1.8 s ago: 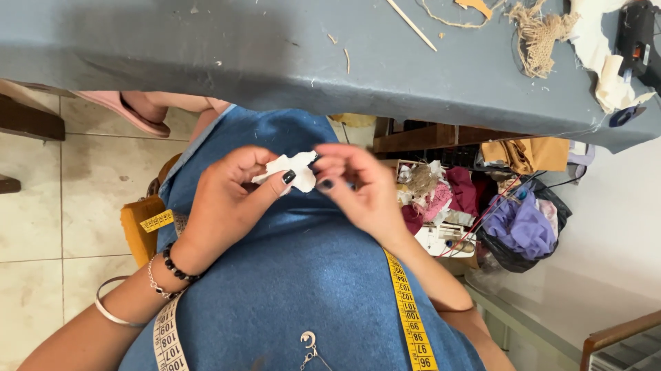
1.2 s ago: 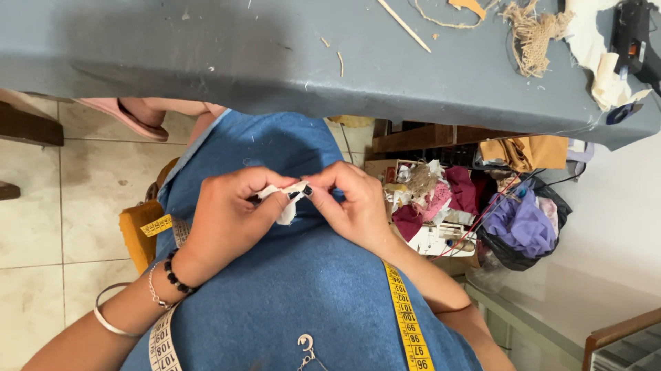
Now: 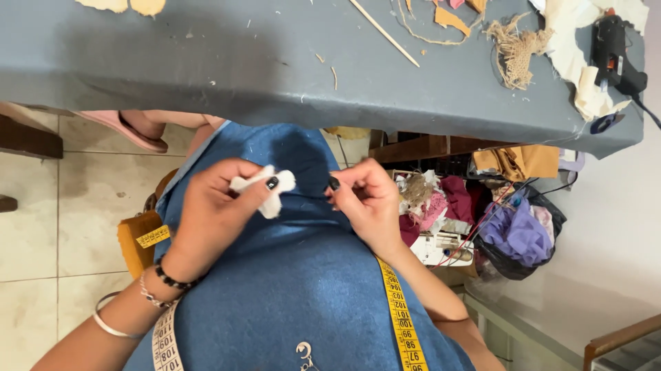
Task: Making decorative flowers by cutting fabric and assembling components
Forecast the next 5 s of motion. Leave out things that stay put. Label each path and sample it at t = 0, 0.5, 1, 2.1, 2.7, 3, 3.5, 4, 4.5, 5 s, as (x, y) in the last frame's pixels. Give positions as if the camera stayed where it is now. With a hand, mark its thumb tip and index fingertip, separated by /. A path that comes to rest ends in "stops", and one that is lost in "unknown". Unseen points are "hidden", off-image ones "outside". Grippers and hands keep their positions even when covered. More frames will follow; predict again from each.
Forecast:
white fabric flower cutout: (266, 189) (283, 201) (272, 193) (290, 209) (286, 203) (289, 209) (281, 195) (289, 190) (304, 201) (310, 197)
left hand: (274, 182)/(272, 179) (286, 200)/(287, 187) (274, 190)/(276, 179) (277, 211)/(284, 197) (280, 201)/(283, 183) (274, 207)/(284, 195) (275, 195)/(271, 165) (283, 189)/(284, 161) (287, 202)/(291, 167) (287, 203)/(289, 175)
right hand: (330, 182)/(329, 173) (301, 192)/(301, 185) (330, 175)/(330, 171) (310, 200)/(306, 190) (303, 200)/(297, 193) (308, 198)/(298, 193) (313, 192)/(311, 164) (314, 188)/(315, 164) (297, 195)/(300, 177) (303, 189)/(305, 183)

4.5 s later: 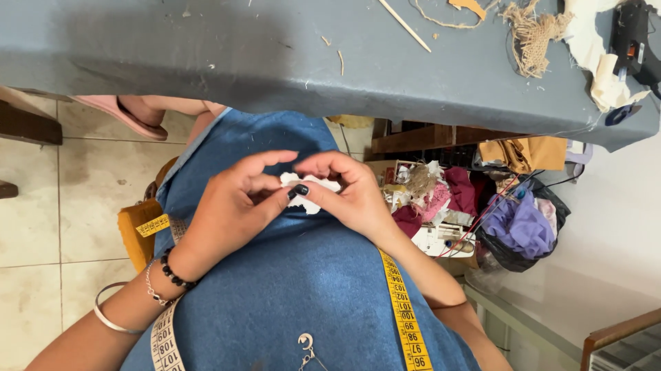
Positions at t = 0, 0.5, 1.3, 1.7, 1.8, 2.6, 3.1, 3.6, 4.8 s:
white fabric flower cutout: (307, 192) (313, 188) (315, 183) (316, 186) (318, 181) (326, 179) (325, 181) (327, 191) (301, 193)
left hand: (289, 193)/(293, 156) (289, 194)/(291, 166) (296, 197)/(284, 214) (286, 196)/(282, 215) (286, 196)/(285, 209) (295, 189)/(296, 188) (296, 199)/(297, 198) (301, 207)/(294, 210) (301, 176)/(308, 184)
right hand: (300, 186)/(303, 167) (306, 180)/(308, 174) (305, 188)/(310, 183) (306, 190)/(312, 189) (310, 189)/(316, 183) (311, 188)/(318, 182) (311, 187)/(315, 185) (313, 191)/(320, 186) (310, 184)/(312, 175)

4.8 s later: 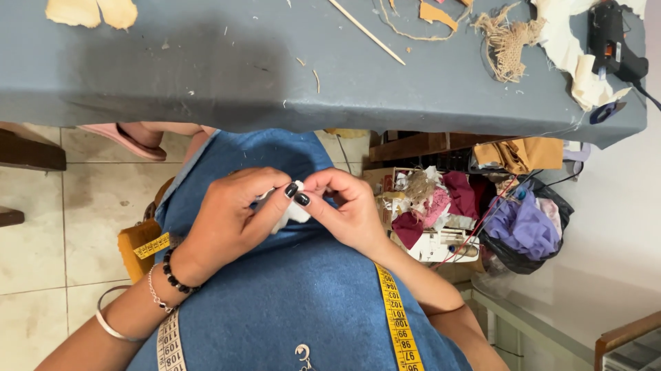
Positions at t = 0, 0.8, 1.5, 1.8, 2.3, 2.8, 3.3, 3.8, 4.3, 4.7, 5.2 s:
white fabric flower cutout: (290, 206) (292, 194) (292, 213) (284, 203) (291, 210) (284, 188) (278, 197) (273, 187) (273, 198) (277, 178) (278, 196)
left hand: (289, 190)/(296, 197) (284, 190)/(287, 179) (284, 204)/(289, 193) (279, 192)/(285, 180) (288, 196)/(296, 190) (281, 182)/(285, 175) (276, 184)/(281, 178) (281, 185)/(284, 167) (279, 190)/(283, 178) (279, 183)/(275, 168) (272, 194)/(277, 182)
right hand: (300, 197)/(302, 188) (306, 188)/(305, 179) (307, 188)/(306, 185) (327, 172)/(323, 170) (302, 186)/(300, 183) (296, 192)/(296, 182) (297, 191)/(296, 183) (298, 190)/(294, 175) (299, 189)/(297, 181) (288, 194)/(292, 187) (295, 193)/(291, 186)

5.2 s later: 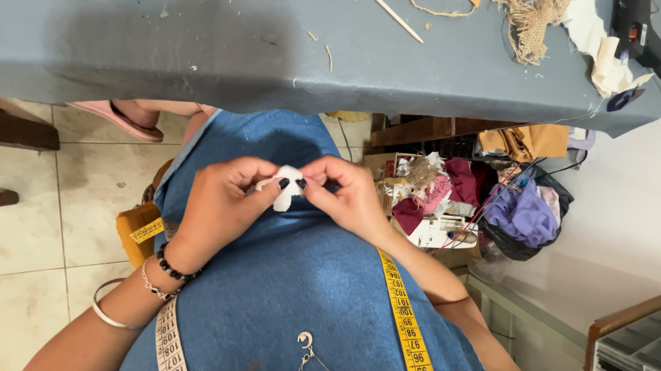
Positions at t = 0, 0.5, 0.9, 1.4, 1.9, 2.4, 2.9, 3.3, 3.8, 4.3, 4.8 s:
white fabric flower cutout: (283, 185) (283, 181) (285, 174) (291, 166) (304, 187) (312, 175) (307, 195) (306, 195) (297, 182) (300, 196) (286, 161)
left hand: (276, 183)/(282, 170) (285, 174)/(283, 163) (266, 157)/(280, 160) (270, 171)/(253, 143) (279, 177)/(277, 161) (291, 177)/(289, 157) (291, 177)/(299, 173) (285, 170)/(291, 176) (290, 172)/(295, 163) (293, 180)/(302, 172) (288, 162)/(288, 144)
right hand: (300, 182)/(296, 175) (305, 177)/(303, 151) (309, 172)/(307, 165) (312, 170)/(311, 159) (298, 180)/(300, 169) (308, 172)/(314, 162) (304, 181)/(307, 171) (306, 179)/(309, 174) (315, 170)/(315, 161) (314, 177)/(316, 169) (514, 54)/(491, 43)

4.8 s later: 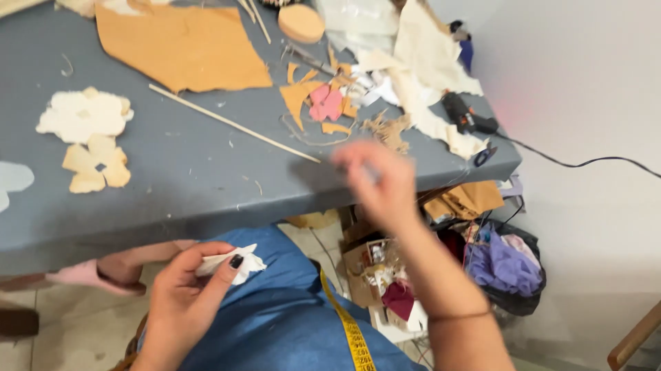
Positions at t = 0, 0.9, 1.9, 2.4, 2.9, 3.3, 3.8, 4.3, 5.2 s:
white fabric flower cutout: (233, 264) (194, 163) (178, 195) (187, 195) (190, 201) (200, 209) (196, 205) (229, 230) (221, 253)
metal scissors: (310, 60) (380, 50) (255, 248) (263, 241) (276, 247) (274, 246) (275, 242) (293, 218) (301, 224)
left hand: (234, 264)/(233, 251) (201, 149)/(200, 135) (192, 211)/(193, 166) (199, 210)/(200, 167) (198, 218)/(203, 167) (207, 230)/(217, 173) (205, 227)/(212, 171) (230, 245)/(240, 196) (245, 254)/(249, 241)
right hand: (349, 157)/(335, 155) (373, 58)/(387, 31) (304, 299)/(305, 264) (309, 292)/(310, 260) (324, 295)/(322, 261) (320, 293)/(324, 259) (316, 290)/(323, 256) (304, 270)/(300, 238) (256, 266)/(274, 253)

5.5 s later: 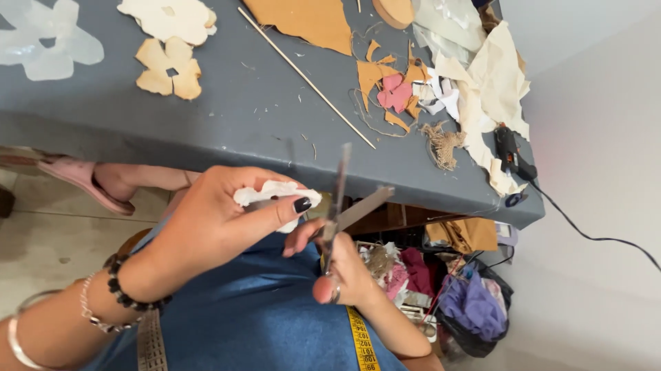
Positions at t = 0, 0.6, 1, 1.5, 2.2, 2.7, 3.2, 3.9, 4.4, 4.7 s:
white fabric flower cutout: (277, 198) (288, 197) (291, 191) (295, 192) (294, 181) (283, 167) (290, 167) (292, 186) (282, 210) (281, 202)
metal scissors: (334, 227) (319, 229) (323, 226) (319, 231) (320, 228) (317, 228) (320, 226) (374, 211) (387, 192) (376, 187)
left hand: (305, 203)/(300, 227) (300, 202)/(276, 228) (306, 198)/(292, 204) (307, 196)/(307, 206) (296, 195)/(279, 203) (284, 194)/(244, 182) (289, 196)/(250, 181) (292, 213)/(257, 201) (300, 206)/(267, 224) (296, 200)/(287, 216)
right hand: (322, 294)/(299, 251) (310, 301)/(300, 263) (310, 295)/(307, 265) (309, 303)/(302, 270) (310, 291)/(307, 263) (308, 297)/(311, 262) (307, 290)/(315, 263) (335, 264)/(329, 233) (315, 214)/(336, 210) (308, 213)/(334, 212)

